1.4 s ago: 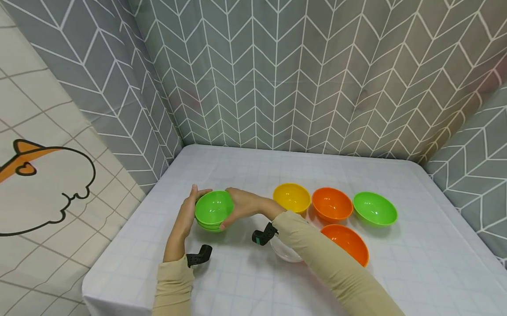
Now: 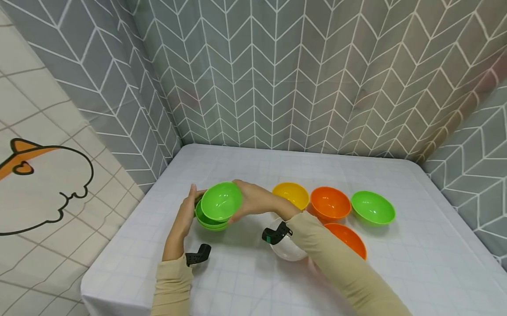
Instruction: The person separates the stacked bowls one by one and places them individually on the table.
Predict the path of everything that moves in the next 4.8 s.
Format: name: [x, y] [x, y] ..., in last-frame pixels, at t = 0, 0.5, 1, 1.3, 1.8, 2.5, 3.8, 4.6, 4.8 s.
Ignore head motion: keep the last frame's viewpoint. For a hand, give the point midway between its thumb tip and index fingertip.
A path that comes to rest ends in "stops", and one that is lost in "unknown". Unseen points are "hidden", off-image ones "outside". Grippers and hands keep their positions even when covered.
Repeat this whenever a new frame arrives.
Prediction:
green plastic bowl: [221, 202] [252, 196] [279, 205] [298, 209] [344, 214] [385, 231] [395, 254] stops
right hand: [225, 206] [255, 200] [281, 208] [303, 212] [350, 216] [392, 237] [404, 260] [400, 229] [356, 218]

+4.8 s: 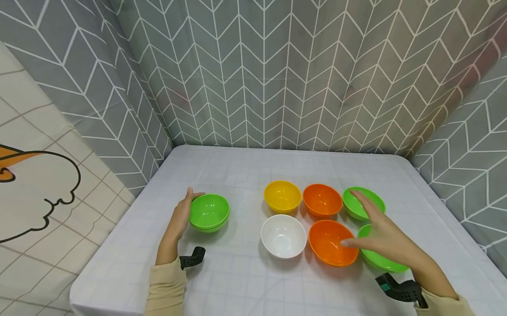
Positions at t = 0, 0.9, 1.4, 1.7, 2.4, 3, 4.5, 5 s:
green plastic bowl: [209, 212] [209, 212] [209, 212] [206, 211] [207, 210] [225, 206] [293, 299] [291, 298]
right hand: [346, 215] [232, 207] [213, 209] [207, 219] [209, 215] [227, 213] [280, 308] [279, 308]

